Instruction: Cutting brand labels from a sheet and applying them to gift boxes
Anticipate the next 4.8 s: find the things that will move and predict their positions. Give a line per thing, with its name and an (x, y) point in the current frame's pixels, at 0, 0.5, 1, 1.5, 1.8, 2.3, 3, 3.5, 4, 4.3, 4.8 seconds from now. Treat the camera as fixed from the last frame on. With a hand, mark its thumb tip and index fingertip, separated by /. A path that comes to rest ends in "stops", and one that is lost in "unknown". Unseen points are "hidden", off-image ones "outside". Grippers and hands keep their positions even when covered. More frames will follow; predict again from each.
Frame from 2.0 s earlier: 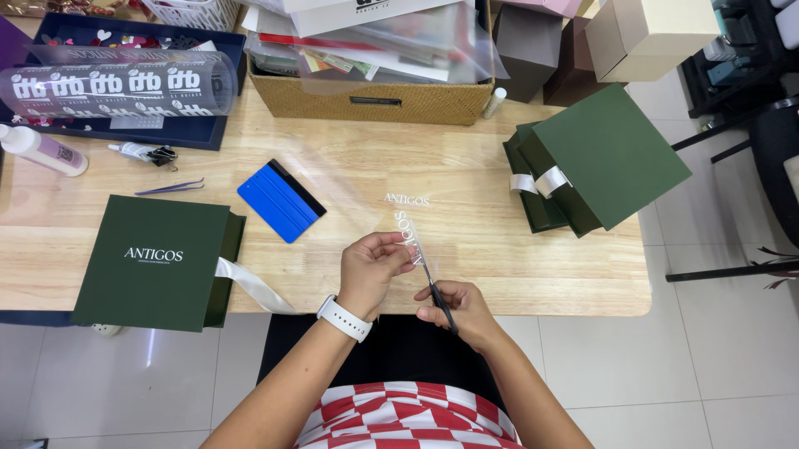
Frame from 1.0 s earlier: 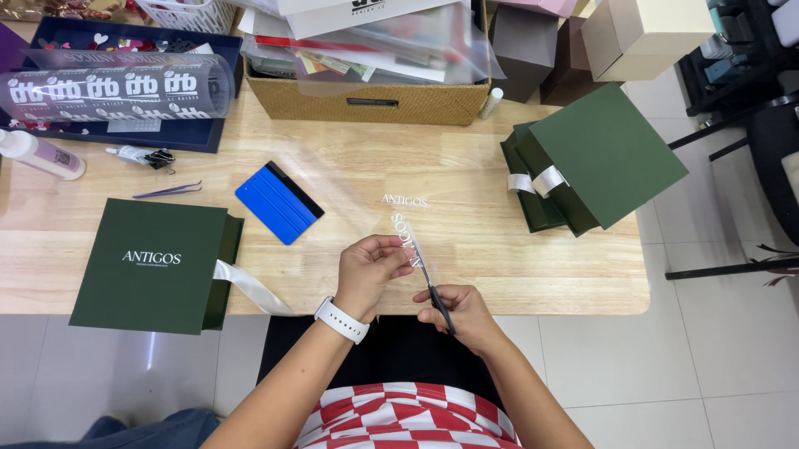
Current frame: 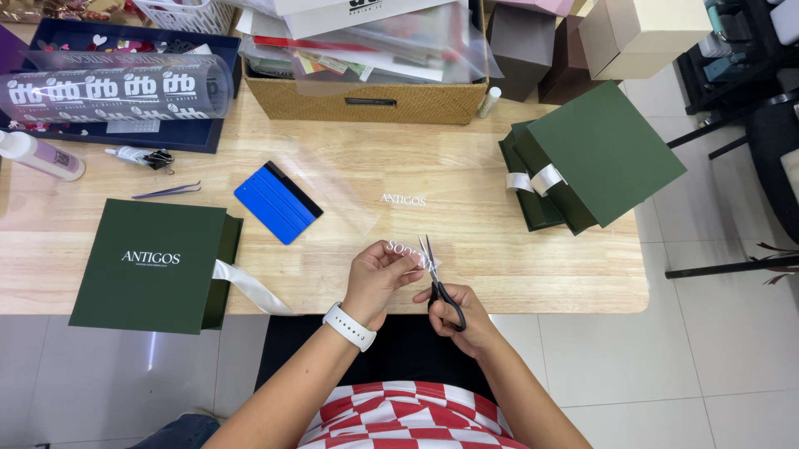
black-handled scissors: (437, 284) (436, 281) (436, 281) (437, 288) (437, 289) (438, 288) (434, 287) (428, 284) (435, 281) (452, 270) (434, 265)
clear ANTIGOS label: (411, 254) (410, 264) (408, 264) (409, 258) (411, 258) (410, 263) (407, 266) (405, 262) (373, 256) (340, 253) hidden
left hand: (419, 258)/(409, 255) (424, 265)/(411, 265) (424, 266)/(411, 265) (422, 267)/(414, 259) (422, 269)/(408, 256) (424, 272)/(417, 261) (425, 272)/(418, 261) (423, 269)/(415, 261) (386, 257)/(380, 251) (347, 258)/(344, 239) (410, 256)/(408, 230)
right hand: (430, 302)/(418, 299) (433, 293)/(415, 296) (433, 293)/(418, 298) (433, 307)/(421, 306) (433, 309)/(423, 308) (435, 303)/(421, 304) (427, 300)/(416, 301) (408, 294)/(410, 296) (417, 294)/(420, 296) (445, 304)/(461, 279) (451, 294)/(450, 253)

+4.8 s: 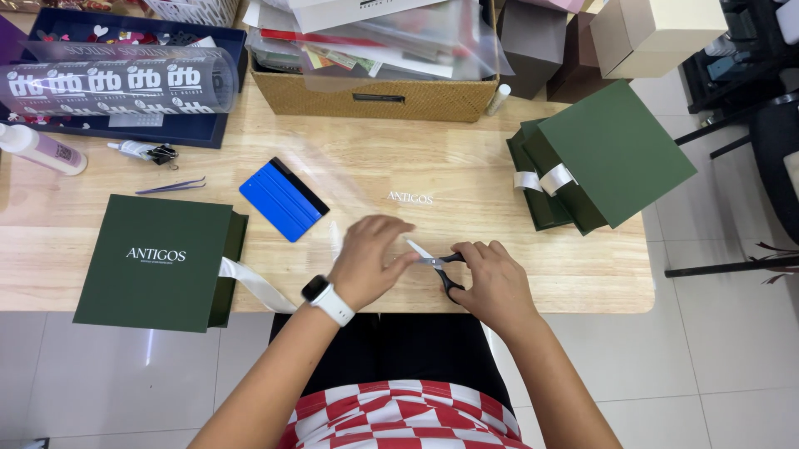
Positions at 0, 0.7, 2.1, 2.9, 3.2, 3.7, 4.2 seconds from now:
black-handled scissors: (439, 264) (503, 231) stops
clear plastic film offcut: (333, 181) (336, 181) (307, 241) outside (138, 392) (238, 321) (244, 360)
left hand: (416, 256)/(414, 229) (393, 243)/(368, 210) (311, 227)/(315, 220) (41, 420)/(62, 443) (155, 374)/(119, 394) (247, 342)/(230, 333) (247, 332)/(256, 358)
right hand: (456, 293)/(456, 253) (509, 258)/(522, 228) (368, 287)/(386, 239) (418, 275)/(422, 236) (492, 270)/(495, 246) (525, 288)/(517, 278) (482, 293)/(495, 271)

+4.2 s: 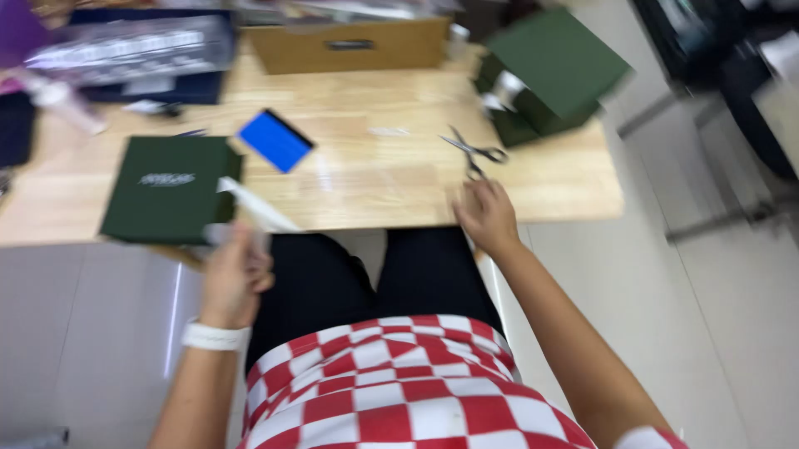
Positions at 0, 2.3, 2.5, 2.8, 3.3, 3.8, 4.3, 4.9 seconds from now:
clear plastic film offcut: (240, 242) outside hidden hidden hidden hidden hidden hidden
left hand: (243, 228)/(252, 251) outside outside (213, 312)/(215, 300) (377, 233)/(405, 239) (380, 229)/(401, 231) (377, 230)/(382, 245) (362, 234)/(369, 242)

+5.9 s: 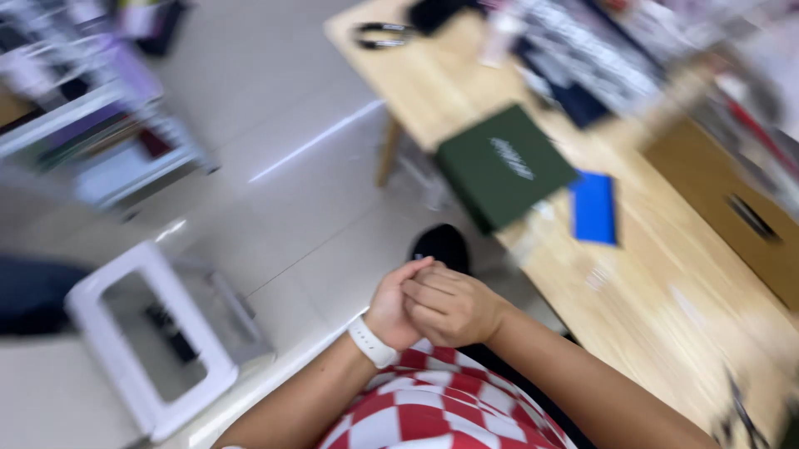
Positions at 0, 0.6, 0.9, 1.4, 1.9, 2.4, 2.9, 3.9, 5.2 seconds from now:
black-handled scissors: (739, 412) (739, 412) (739, 412) (739, 412) (739, 412) (739, 412) (739, 412) (724, 369) outside
blue squeegee card: (594, 207) (594, 207) (594, 207) (594, 207) (594, 207) (594, 207) (588, 180) (575, 152) (575, 152)
left hand: (429, 257)/(434, 274) (243, 265)/(258, 293) (151, 333)/(139, 321) (55, 345)/(91, 361) (160, 354)/(115, 356) (433, 241)/(453, 234) (562, 224)/(589, 214) (587, 267)/(603, 220) (583, 291)/(597, 247)
right hand: (409, 316)/(414, 312) (253, 303)/(245, 303) (343, 299)/(330, 290) (443, 321)/(431, 304) (463, 330)/(458, 315) (667, 395)/(681, 386) (666, 416)/(676, 410) (703, 406)/(720, 386) outside

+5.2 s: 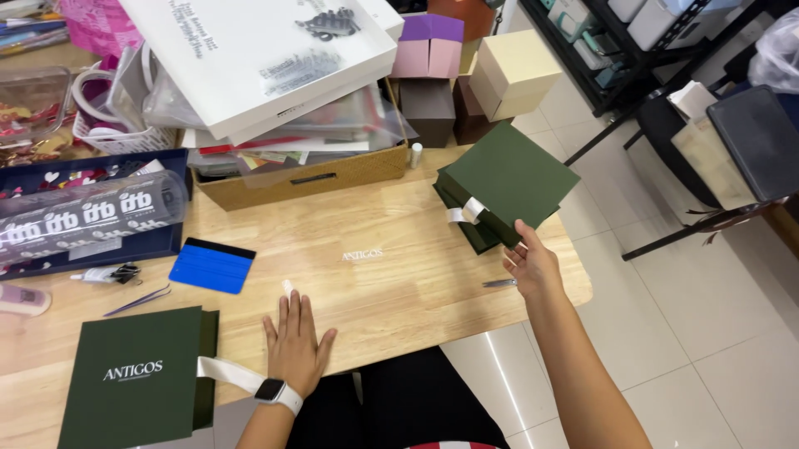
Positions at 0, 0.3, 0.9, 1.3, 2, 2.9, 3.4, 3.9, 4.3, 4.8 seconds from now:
clear ANTIGOS label: (362, 254) (362, 254) (362, 254) (382, 243) (388, 241) stops
plain green gift box with ribbon: (509, 183) (514, 194) (385, 370) (362, 340) (379, 328) (364, 355) (385, 335) (393, 340) (391, 337) (385, 338)
left hand: (334, 331)/(304, 297) (323, 323)/(285, 286) (337, 360)/(323, 340) (321, 365)/(304, 358) (331, 341)/(321, 326) (325, 398)/(322, 368) (323, 221)/(315, 155) (376, 324)/(346, 278) (364, 334)/(363, 292) (360, 241)/(369, 217)
right hand: (517, 223)/(517, 234) (549, 253)/(545, 251) (385, 290)/(381, 293) (397, 257)/(389, 244) (395, 283)/(384, 278) (356, 300)/(348, 277) (422, 310)/(417, 276) (394, 292)/(375, 279) (333, 199)/(321, 189) (355, 214)/(361, 212)

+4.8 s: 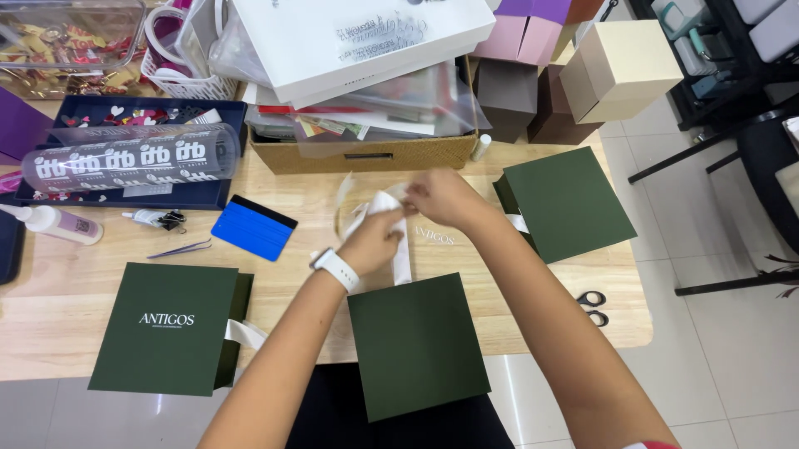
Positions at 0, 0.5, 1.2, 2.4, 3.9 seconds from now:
clear ANTIGOS label: (434, 236) (439, 232) (491, 270) (445, 296) (413, 318)
plain green gift box with ribbon: (418, 345) (422, 342) (404, 301) (396, 298) (398, 292)
left hand: (406, 232)/(421, 207) (422, 305)/(409, 244) (349, 343)/(415, 310) (416, 379)/(420, 321) (419, 317)/(415, 313)
right hand: (406, 200)/(412, 199) (452, 243)/(455, 235) (511, 276)/(514, 259) (472, 293)/(473, 280) (415, 325)/(417, 312)

